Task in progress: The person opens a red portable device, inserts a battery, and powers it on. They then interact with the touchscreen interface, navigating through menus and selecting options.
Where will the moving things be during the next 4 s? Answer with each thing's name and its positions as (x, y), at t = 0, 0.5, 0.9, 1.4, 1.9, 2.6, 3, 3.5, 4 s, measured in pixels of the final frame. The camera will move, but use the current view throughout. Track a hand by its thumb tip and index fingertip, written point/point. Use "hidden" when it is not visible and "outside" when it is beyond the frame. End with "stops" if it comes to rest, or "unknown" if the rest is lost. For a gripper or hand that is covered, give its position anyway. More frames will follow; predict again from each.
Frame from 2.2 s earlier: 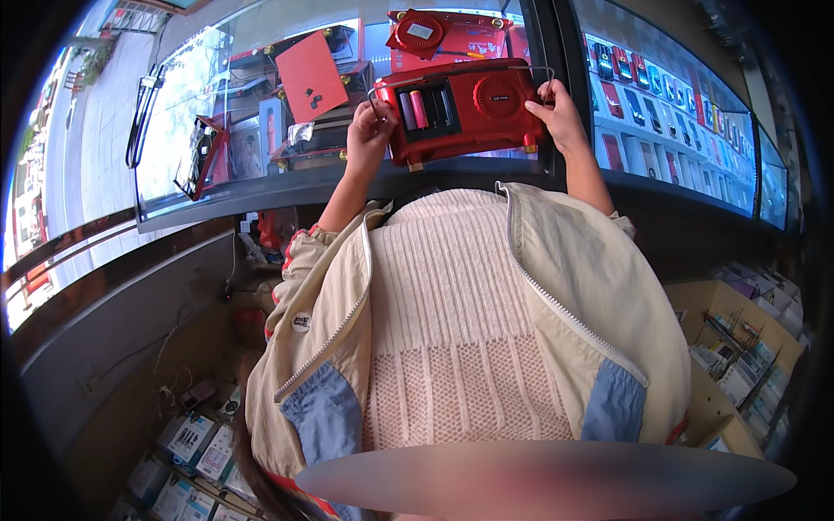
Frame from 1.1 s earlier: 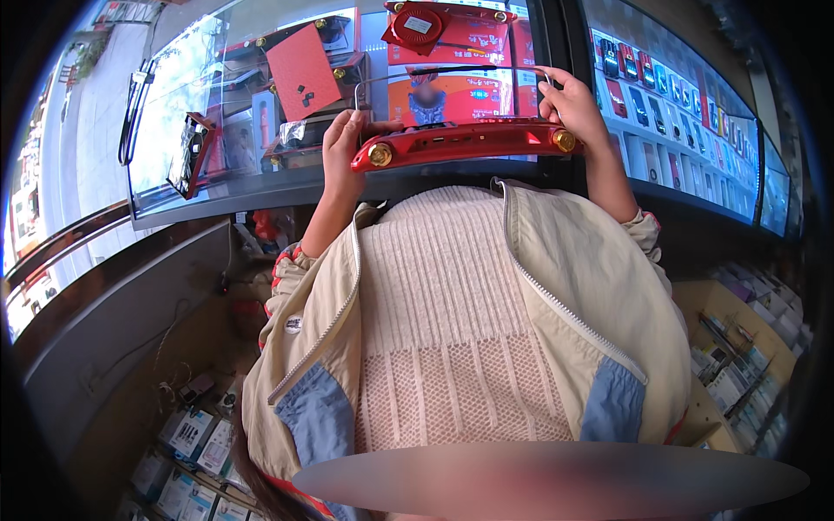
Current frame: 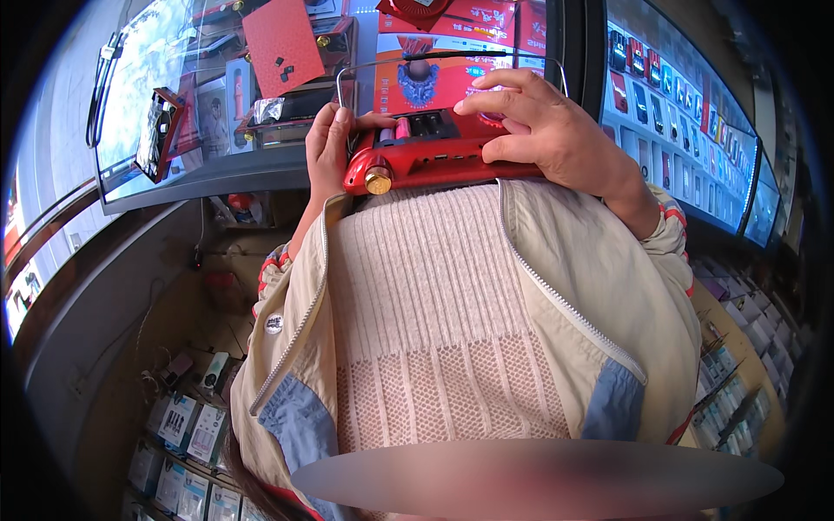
red portable video player: (450, 151) (468, 147) (465, 142) (465, 141) (460, 106) (453, 87) stops
left hand: (341, 106)/(358, 116) (340, 107)/(351, 120) (338, 103)/(350, 120) (339, 104)/(349, 119) (334, 84)/(347, 90) (340, 61)/(362, 57) stops
right hand: (501, 154)/(500, 153) (561, 83)/(540, 76) (578, 83)/(568, 74) (576, 86)/(568, 78) (590, 72)/(557, 62) (589, 61)/(560, 59) (584, 59)/(559, 53) stops

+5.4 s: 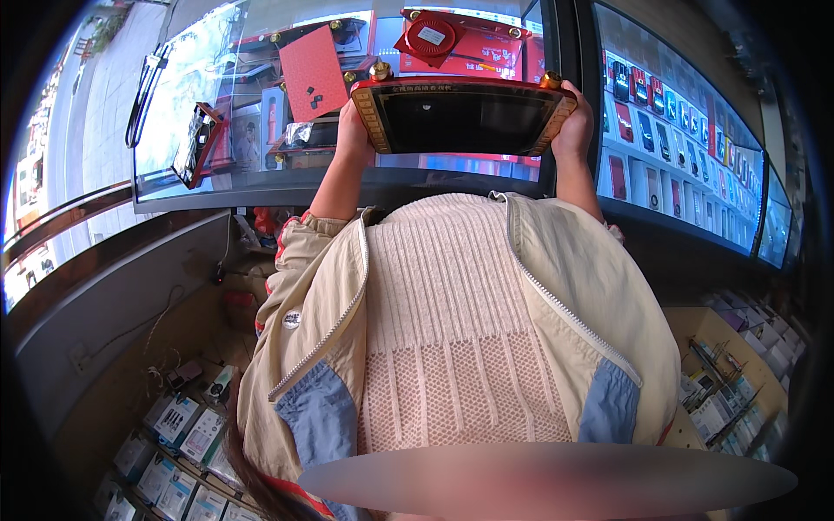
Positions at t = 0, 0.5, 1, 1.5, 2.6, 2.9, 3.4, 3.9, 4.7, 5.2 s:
left hand: (364, 92)/(380, 89) (363, 91)/(380, 91) (363, 90)/(380, 88) (361, 91)/(379, 89) (364, 90)/(384, 89) (364, 92)/(383, 89) (363, 92)/(381, 88) (361, 91)/(378, 87) (347, 94)/(367, 85) (313, 171)/(320, 164)
right hand: (577, 87)/(554, 81) (576, 87)/(553, 82) (576, 88)/(553, 82) (576, 87)/(554, 82) (578, 88)/(558, 81) (577, 87)/(557, 81) (570, 88)/(553, 77) (573, 86)/(552, 82) (598, 102)/(574, 94) (600, 131)/(581, 132)

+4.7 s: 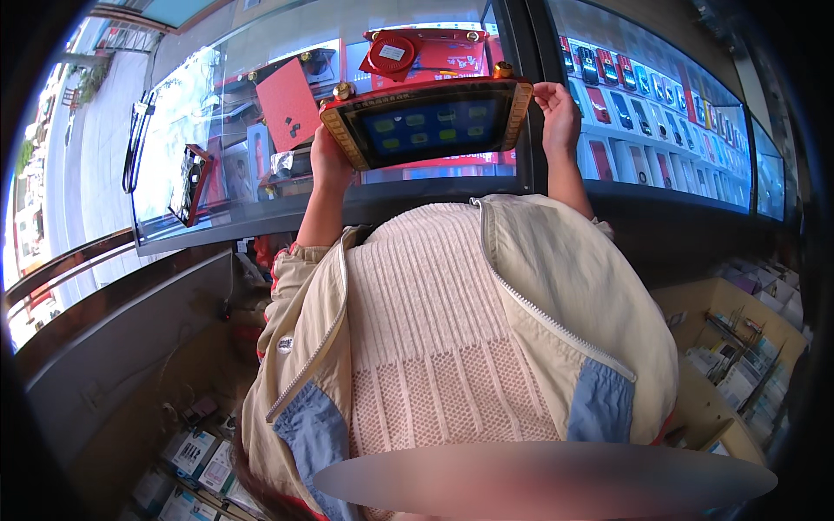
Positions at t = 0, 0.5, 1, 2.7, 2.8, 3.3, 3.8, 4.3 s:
left hand: (323, 120)/(342, 109) (301, 197)/(307, 190) (301, 183)/(303, 185) (300, 179)/(302, 180) stops
right hand: (563, 87)/(538, 85) (570, 116)/(553, 121) (559, 112)/(545, 120) (550, 106)/(539, 115) stops

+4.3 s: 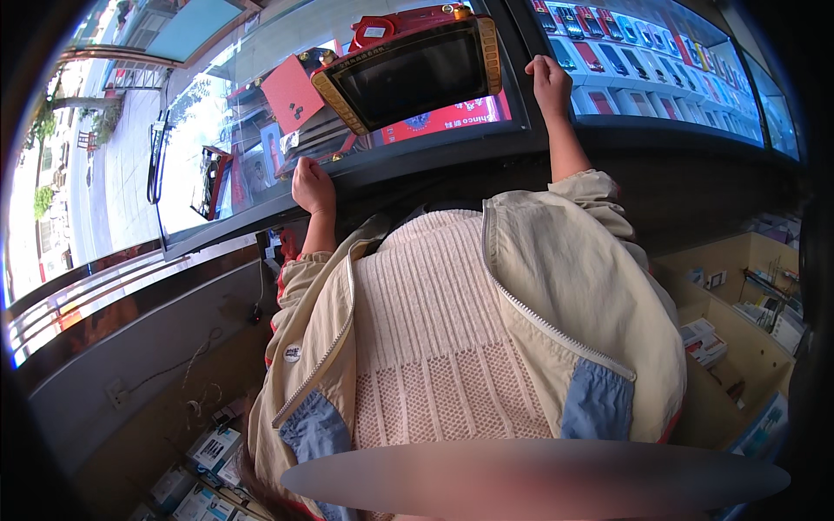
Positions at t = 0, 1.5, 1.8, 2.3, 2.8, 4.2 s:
right hand: (537, 56)/(530, 68) (534, 56)/(528, 68) (533, 55)/(527, 68) (534, 55)/(528, 68) (534, 56)/(528, 68) (514, 67)/(507, 58)

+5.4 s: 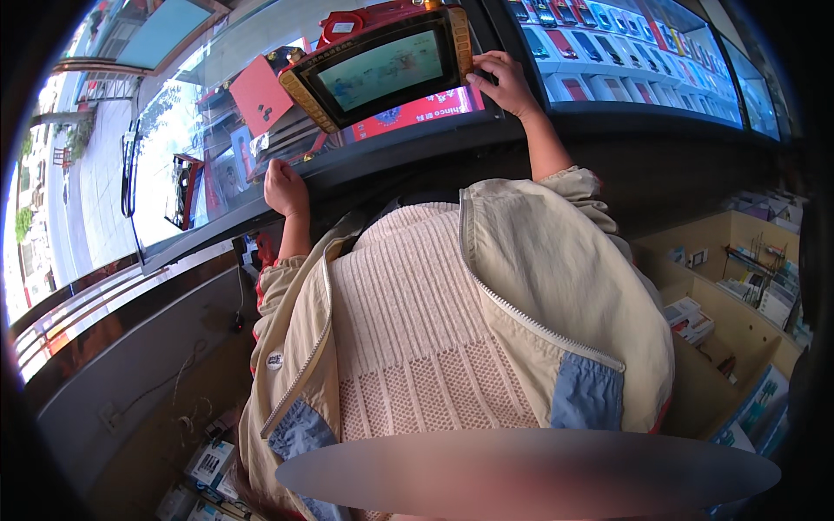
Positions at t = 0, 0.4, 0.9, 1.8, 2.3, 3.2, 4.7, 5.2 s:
left hand: (282, 165)/(284, 167) (283, 164)/(284, 166) (282, 165)/(284, 167) (282, 165)/(284, 168) (284, 165)/(285, 168) (303, 159)/(302, 164) (292, 159)/(293, 162) (293, 159)/(293, 163)
right hand: (467, 78)/(470, 64) (468, 76)/(472, 67) (467, 77)/(470, 67) (467, 76)/(469, 67) (467, 77)/(470, 67) (485, 72)/(487, 67) (469, 74)/(472, 69) (468, 75)/(473, 68)

